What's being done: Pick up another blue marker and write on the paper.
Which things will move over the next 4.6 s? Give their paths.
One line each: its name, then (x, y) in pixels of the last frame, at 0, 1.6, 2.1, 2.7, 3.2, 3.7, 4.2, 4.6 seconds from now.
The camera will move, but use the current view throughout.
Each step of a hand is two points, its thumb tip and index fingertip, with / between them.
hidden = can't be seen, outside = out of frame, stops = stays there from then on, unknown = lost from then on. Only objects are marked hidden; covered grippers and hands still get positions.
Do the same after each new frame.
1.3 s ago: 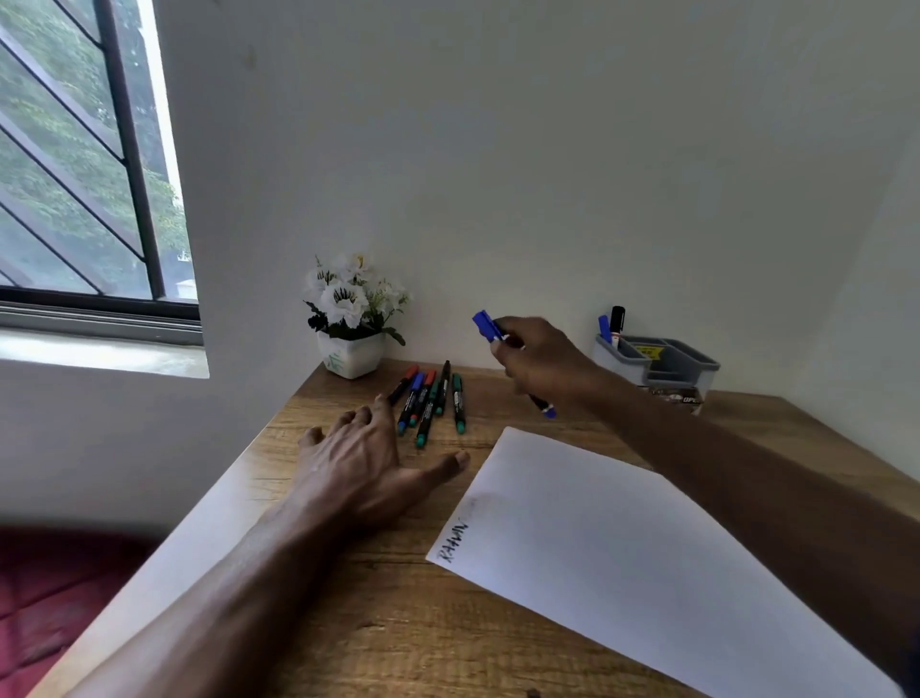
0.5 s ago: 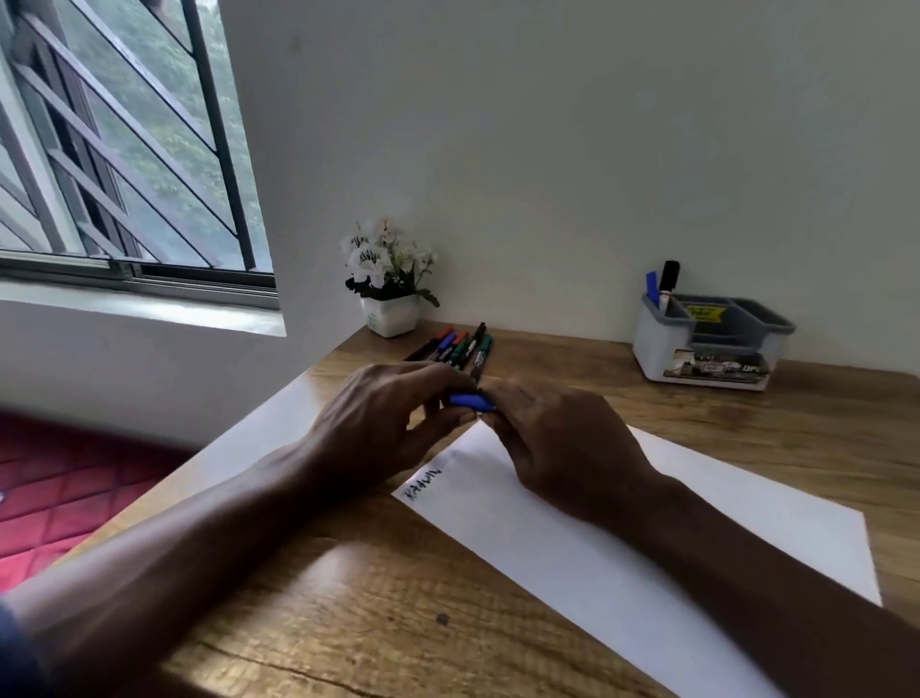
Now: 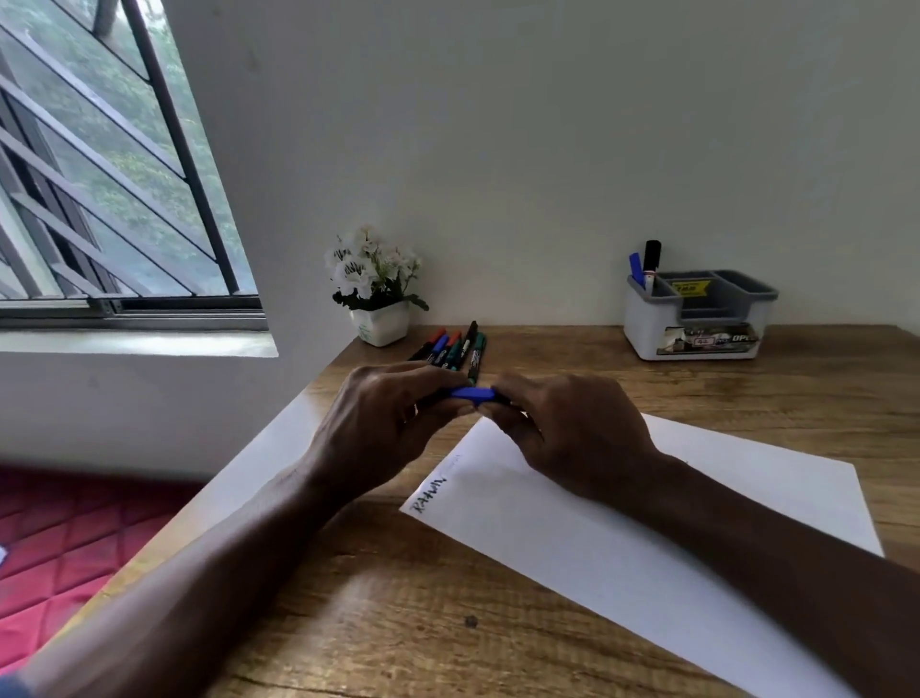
thick blue marker: (502, 399) (534, 370) (530, 402) (533, 401) (524, 404) (533, 400) stops
blue marker cap: (470, 393) (450, 405) stops
left hand: (465, 397)/(466, 374) (455, 437)/(406, 388) unknown
right hand: (487, 403)/(491, 392) (518, 394)/(481, 372) (478, 413)/(468, 423) (486, 428)/(495, 431) (477, 431)/(489, 434) (483, 428)/(497, 431) stops

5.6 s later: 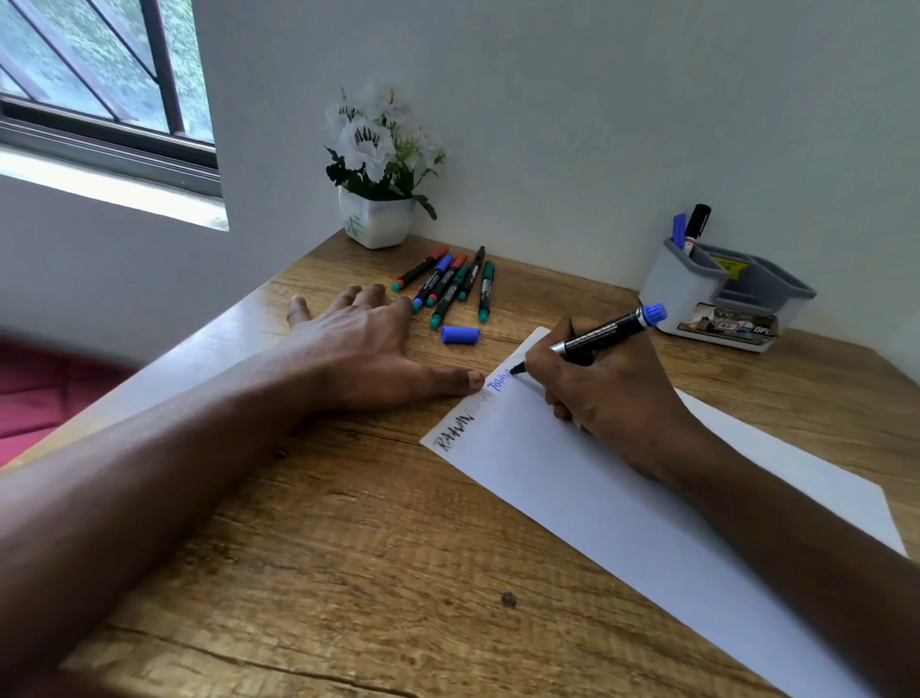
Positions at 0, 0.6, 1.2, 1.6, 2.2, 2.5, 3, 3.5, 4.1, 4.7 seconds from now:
thick blue marker: (589, 343) (585, 340) (607, 330) (595, 325) (587, 330) (571, 330) (591, 312) (583, 319) (622, 335) (686, 293)
blue marker cap: (460, 335) (460, 335) (460, 335) (462, 338) (472, 317) (480, 325) (486, 318) (489, 330) (561, 319) (657, 252)
left hand: (474, 374)/(413, 302) (477, 373)/(413, 302) (480, 334)/(448, 259) (473, 341)/(467, 318) (476, 328)/(485, 304) (479, 335)/(493, 312) (481, 332)/(494, 318) (490, 341)/(499, 330) (508, 367)/(500, 333) (545, 361)/(537, 332)
right hand: (526, 354)/(537, 365) (527, 348)/(539, 363) (548, 327)/(542, 319) (578, 296)/(538, 304) (567, 318)/(543, 314) (558, 323)/(536, 313) (574, 301)/(565, 311) (561, 306)/(551, 329) (645, 291)/(588, 317) (692, 307)/(699, 282)

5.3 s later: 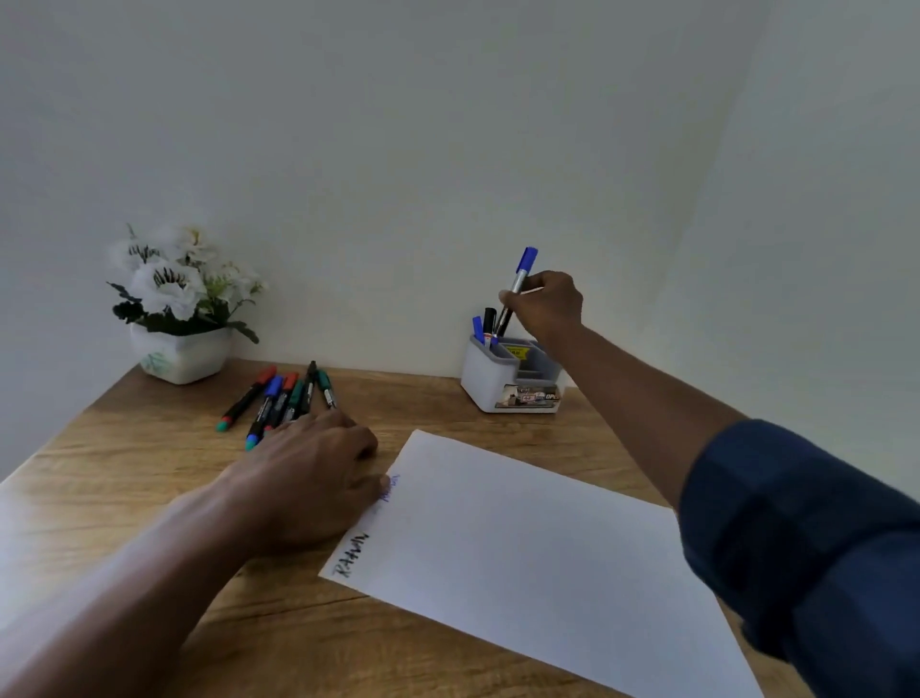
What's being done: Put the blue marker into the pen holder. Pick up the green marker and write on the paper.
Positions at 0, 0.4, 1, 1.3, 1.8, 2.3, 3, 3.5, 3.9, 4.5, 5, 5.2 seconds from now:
thick blue marker: (513, 296) (498, 330) (491, 333) stops
blue marker cap: (528, 259) (503, 306) (490, 316) stops
green marker: (328, 391) (328, 391) (328, 391) (348, 399) (459, 411) (450, 452) (466, 453) (461, 466) (456, 474) (465, 459) (467, 430) (468, 443)
green marker cap: (323, 379) (323, 379) (323, 379) (328, 374) (425, 394) (407, 441) (384, 431) (360, 450) stops
left hand: (396, 475)/(391, 439) (396, 476)/(390, 437) (395, 482)/(387, 443) (394, 481)/(385, 439) (390, 475)/(385, 425) (401, 446)/(418, 415) (377, 435)/(376, 416) (369, 457)/(340, 421) (373, 477)/(236, 414) (373, 494)/(239, 429) (371, 495)/(246, 429) (370, 494)/(251, 432)
right hand: (501, 293)/(517, 292) (490, 328)/(504, 341) (329, 379)/(336, 371) (335, 391)/(345, 384) (438, 408)/(427, 405) (432, 451)/(405, 428) (431, 456)/(427, 440) (426, 480)/(421, 444) (420, 494)/(417, 450) (462, 427)/(429, 421) (417, 424)/(402, 441) (414, 451)/(405, 454)

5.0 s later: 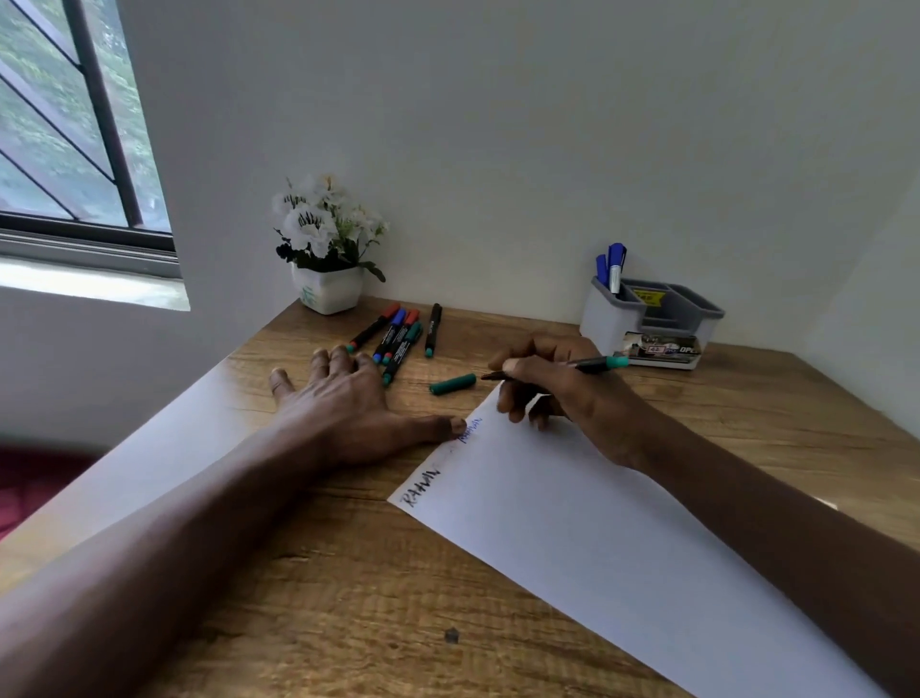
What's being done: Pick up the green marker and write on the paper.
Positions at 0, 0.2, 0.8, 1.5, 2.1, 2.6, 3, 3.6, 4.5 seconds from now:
green marker: (559, 368) (561, 383) (551, 373) (555, 371) (557, 368) (557, 366) (556, 368) (561, 365) (574, 356)
left hand: (458, 420)/(366, 353) (458, 419)/(371, 356) (459, 419)/(377, 358) (464, 418)/(380, 360) (464, 418)/(381, 363) (460, 420)/(382, 362) (461, 418)/(382, 356) (460, 420)/(382, 359) (460, 405)/(386, 339)
right hand: (509, 359)/(493, 374) (505, 386)/(497, 388) (496, 398)/(509, 404) (498, 392)/(514, 402) (500, 386)/(518, 397) (499, 384)/(518, 396) (504, 384)/(521, 397) (507, 381)/(522, 391) (518, 365)/(526, 381)

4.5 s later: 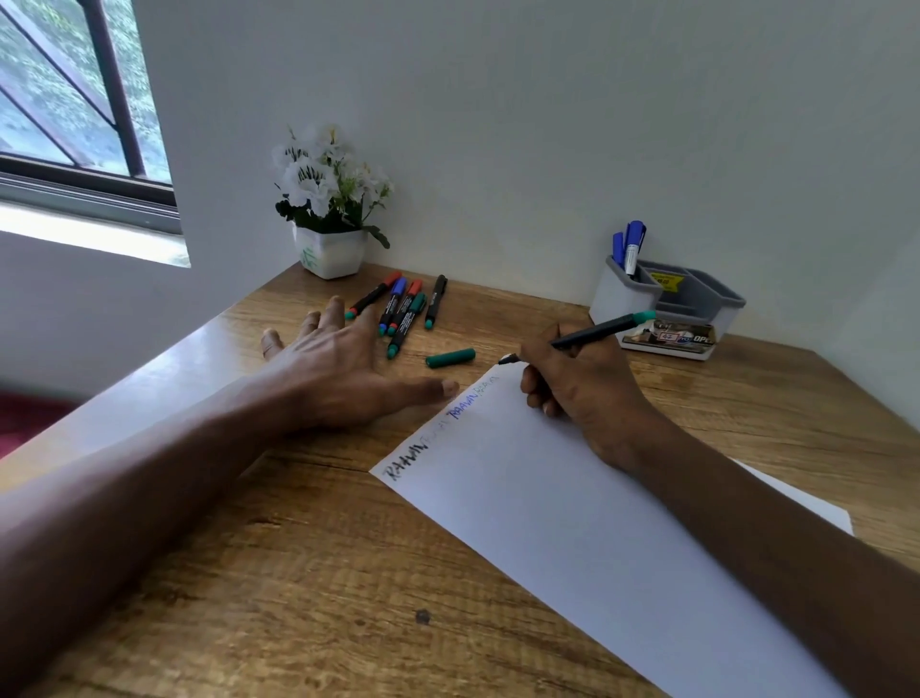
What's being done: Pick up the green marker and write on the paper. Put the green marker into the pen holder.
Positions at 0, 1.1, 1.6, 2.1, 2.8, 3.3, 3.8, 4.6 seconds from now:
green marker: (579, 337) (580, 345) (582, 344) (568, 330) (578, 327) (659, 307) (705, 204) hidden
green marker cap: (450, 357) (462, 345) (471, 345) (494, 337) (503, 333) (643, 237) (752, 162) hidden
left hand: (455, 380)/(385, 307) (442, 348)/(469, 328) (449, 348)/(477, 329) (477, 353)/(480, 331) (482, 345)/(483, 331) (477, 376)/(475, 333) (489, 377)/(477, 374) (486, 387)/(483, 354)
right hand: (520, 343)/(527, 360) (545, 327)/(509, 332) (536, 332)/(530, 339) (524, 327)/(514, 335) (528, 324)/(507, 331) (661, 264)/(636, 261) (704, 190)/(786, 117) (590, 231)/(579, 204)

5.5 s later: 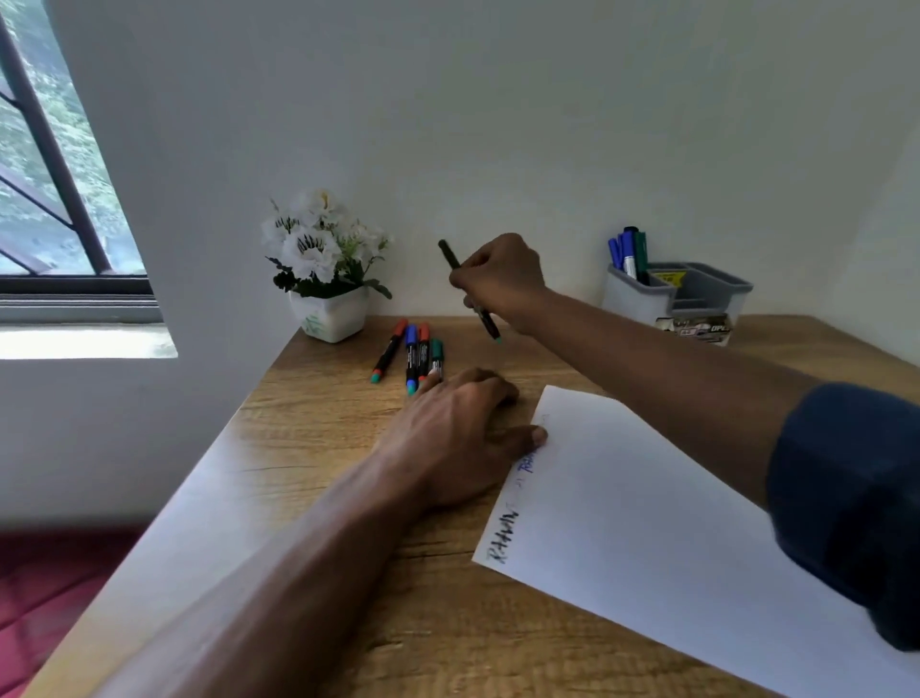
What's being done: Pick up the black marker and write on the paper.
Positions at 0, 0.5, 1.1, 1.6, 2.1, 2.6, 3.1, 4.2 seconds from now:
black marker with teal end: (470, 291) (615, 385) (600, 407) (622, 417) (616, 398) (686, 314) (648, 356) (621, 351)
black marker cap: (448, 253) (556, 372) (541, 398) (506, 396) (515, 406) (496, 411) stops
left hand: (545, 427)/(523, 379) (549, 386)/(548, 337) (532, 404)/(539, 382) (503, 392)/(489, 384) (522, 401)/(469, 351) (538, 421)/(449, 347) (535, 429)/(468, 367) (536, 429)/(474, 371)
right hand: (452, 285)/(462, 284) (594, 379)/(570, 362) (576, 400)/(547, 399) (574, 439)/(565, 408) (606, 381)/(582, 412) (670, 335)/(623, 320) (583, 342)/(561, 379) (566, 387)/(578, 395)

